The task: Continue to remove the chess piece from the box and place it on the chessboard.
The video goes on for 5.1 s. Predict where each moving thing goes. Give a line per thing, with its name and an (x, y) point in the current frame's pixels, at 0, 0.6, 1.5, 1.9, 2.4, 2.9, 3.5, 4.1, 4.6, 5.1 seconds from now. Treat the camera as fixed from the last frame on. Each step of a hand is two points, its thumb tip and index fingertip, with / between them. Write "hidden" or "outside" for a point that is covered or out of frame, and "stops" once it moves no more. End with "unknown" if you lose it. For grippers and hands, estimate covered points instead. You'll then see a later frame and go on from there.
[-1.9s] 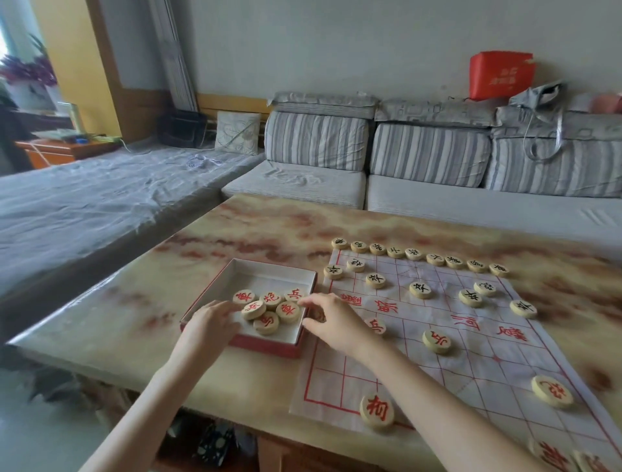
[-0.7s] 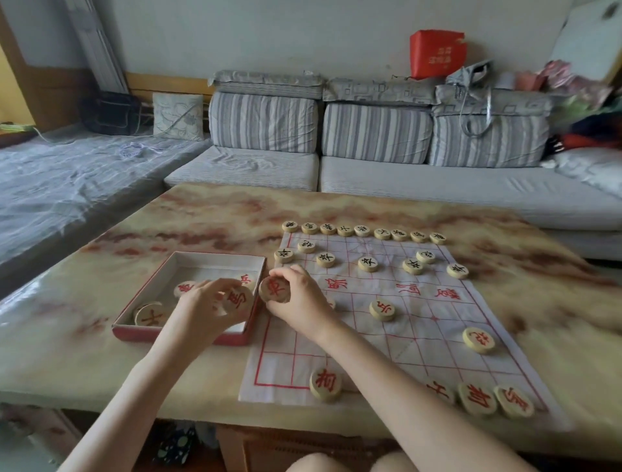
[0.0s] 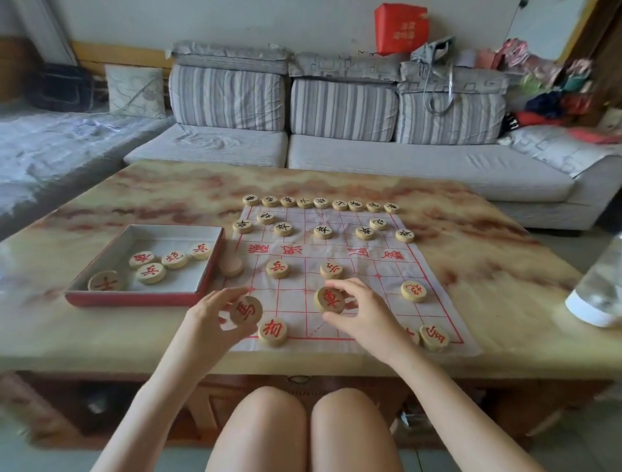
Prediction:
red horse chess piece: (246, 310) (241, 329) stops
red chariot chess piece: (330, 300) (310, 313) (210, 328) stops
red soldier chess piece: (151, 272) (151, 272) (151, 272) (151, 272) (148, 271) (153, 269) (192, 268) (253, 258) (376, 265) (379, 272)
red cannon chess piece: (175, 259) (175, 259) (175, 259) (175, 259) (173, 258) (188, 241) (251, 280) (248, 286) stops
left hand: (255, 328)/(251, 290) (248, 339)/(242, 308) (139, 339)/(145, 318) (132, 311)/(136, 292) (155, 271)/(150, 254) (161, 270)/(156, 252) (201, 278)/(197, 251) (263, 265)/(258, 240) (382, 271)/(380, 250) (377, 270)/(373, 247)
right hand: (322, 311)/(322, 279) (303, 326)/(301, 292) (194, 338)/(198, 307) (189, 293)/(188, 274) (176, 263)/(174, 241) (178, 249)/(180, 227) (243, 290)/(242, 266) (304, 281)/(300, 263) (405, 286)/(401, 268) (402, 292)/(399, 272)

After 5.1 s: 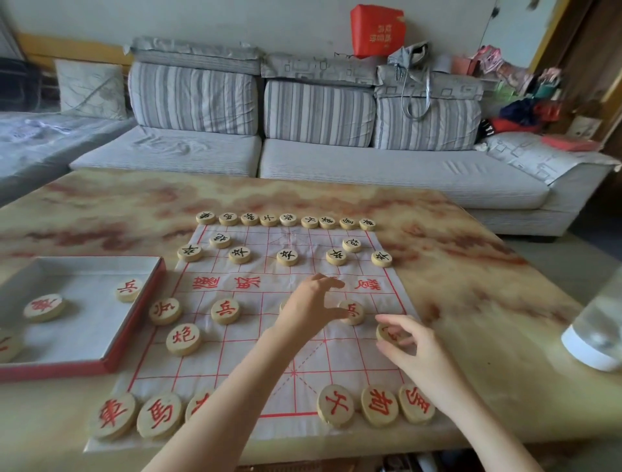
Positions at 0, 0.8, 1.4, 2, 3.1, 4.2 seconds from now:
red chariot chess piece: (45, 308) (45, 308) (55, 301) (107, 279) (328, 322) (454, 400)
red soldier chess piece: (129, 290) (129, 290) (125, 290) (183, 277) (409, 310) (406, 309)
left hand: (347, 311)/(344, 281) (106, 302)/(113, 278) (70, 312)/(55, 307) (126, 292)/(115, 267) (341, 338)/(335, 303) (486, 420)/(447, 363)
right hand: (376, 343)/(372, 320) (199, 314)/(198, 288) (120, 297)/(125, 279) (167, 290)/(175, 258) (402, 326)/(402, 299) (467, 366)/(459, 340)

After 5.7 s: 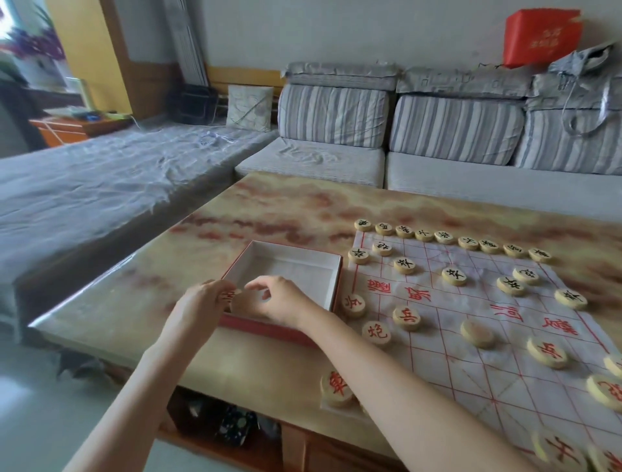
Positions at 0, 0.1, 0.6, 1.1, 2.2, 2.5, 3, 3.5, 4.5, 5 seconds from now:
red general chess piece: (226, 297) (228, 296) (237, 299) (308, 297) (477, 406) (510, 433) (515, 442) stops
red advisor chess piece: (249, 303) (249, 298) (267, 302) (377, 316) (478, 434) stops
left hand: (222, 303)/(237, 291) (220, 302)/(238, 290) (243, 304)/(243, 288) (317, 317)/(314, 282) (498, 430)/(491, 376) (535, 453)/(528, 394) (496, 411)/(490, 375) (345, 382)/(351, 362) (342, 406)/(343, 366) (366, 421)/(345, 360)
right hand: (238, 306)/(245, 287) (233, 306)/(241, 291) (260, 311)/(266, 293) (363, 330)/(362, 293) (540, 425)/(527, 380) (593, 450)/(578, 405) (552, 440)/(538, 397) (393, 387)/(382, 355) (365, 415)/(368, 362) (374, 416)/(372, 362)

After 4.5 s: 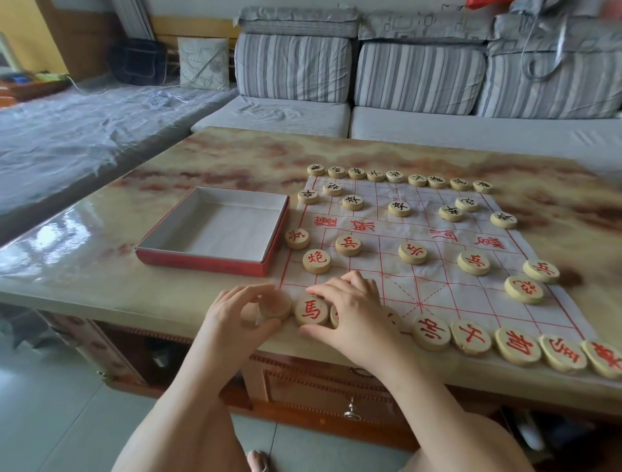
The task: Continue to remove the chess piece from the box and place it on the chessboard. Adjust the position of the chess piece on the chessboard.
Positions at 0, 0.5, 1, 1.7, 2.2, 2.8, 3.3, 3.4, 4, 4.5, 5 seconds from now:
left hand: (277, 321)/(278, 286) (295, 327)/(279, 279) (284, 327)/(278, 282) (366, 336)/(361, 291) (359, 335)/(360, 295) (339, 311)/(336, 272) (427, 344)/(429, 310) (438, 342)/(442, 303) (461, 346)/(436, 307) (453, 347)/(437, 303) (448, 345)/(433, 310)
right hand: (295, 322)/(301, 279) (302, 322)/(305, 279) (297, 324)/(303, 281) (380, 338)/(377, 292) (376, 332)/(376, 291) (398, 328)/(403, 283) (467, 341)/(469, 300) (466, 350)/(468, 303) (451, 353)/(458, 304) (460, 348)/(465, 303) (461, 345)/(466, 301)

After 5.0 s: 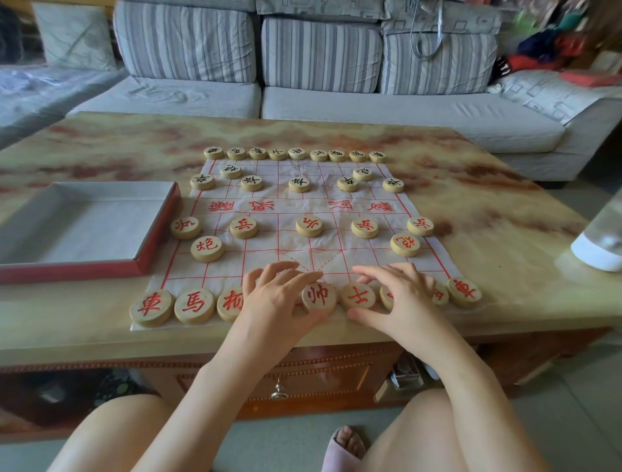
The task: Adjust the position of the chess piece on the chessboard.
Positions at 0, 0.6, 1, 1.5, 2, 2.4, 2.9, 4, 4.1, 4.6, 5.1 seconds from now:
red elephant chess piece: (388, 296) (388, 296) (388, 296) (388, 296) (388, 296) (400, 295) (400, 296) (395, 295) stops
left hand: (331, 308)/(323, 277) (336, 311)/(325, 268) (340, 313)/(324, 266) (336, 312)/(323, 272) (377, 308)/(379, 275) (414, 303)/(413, 268) (437, 316)/(403, 267) (414, 306)/(406, 272) (415, 307)/(405, 269) (412, 306)/(397, 274) (423, 313)/(397, 271)
right hand: (346, 305)/(348, 263) (347, 306)/(351, 263) (364, 313)/(365, 268) (349, 307)/(345, 274) (429, 296)/(426, 261) (423, 315)/(426, 280) (427, 308)/(425, 268) (432, 303)/(423, 264) (425, 303)/(425, 263) (423, 302)/(419, 268) (429, 304)/(428, 263)

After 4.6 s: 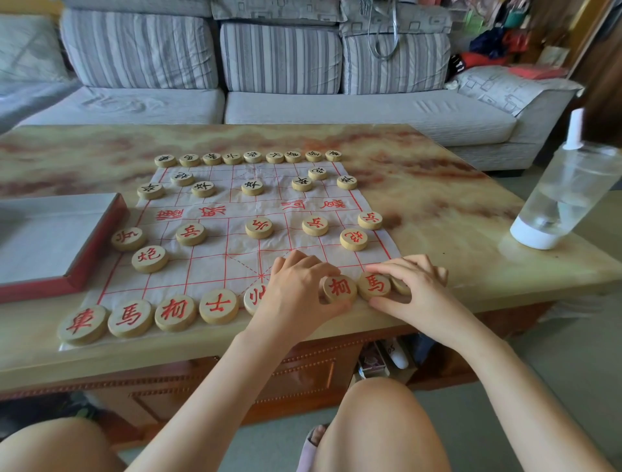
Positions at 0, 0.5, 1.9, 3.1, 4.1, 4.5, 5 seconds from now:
left hand: (354, 299)/(341, 269) (362, 304)/(341, 266) (342, 312)/(347, 298) (355, 244)/(358, 220) (369, 250)/(356, 219) (359, 249)/(363, 227) (369, 247)/(355, 222)
right hand: (366, 294)/(362, 261) (371, 295)/(369, 256) (373, 297)/(369, 259) (367, 215)/(384, 197) (367, 230)/(374, 205) (365, 232)/(372, 211) (365, 229)/(371, 204)

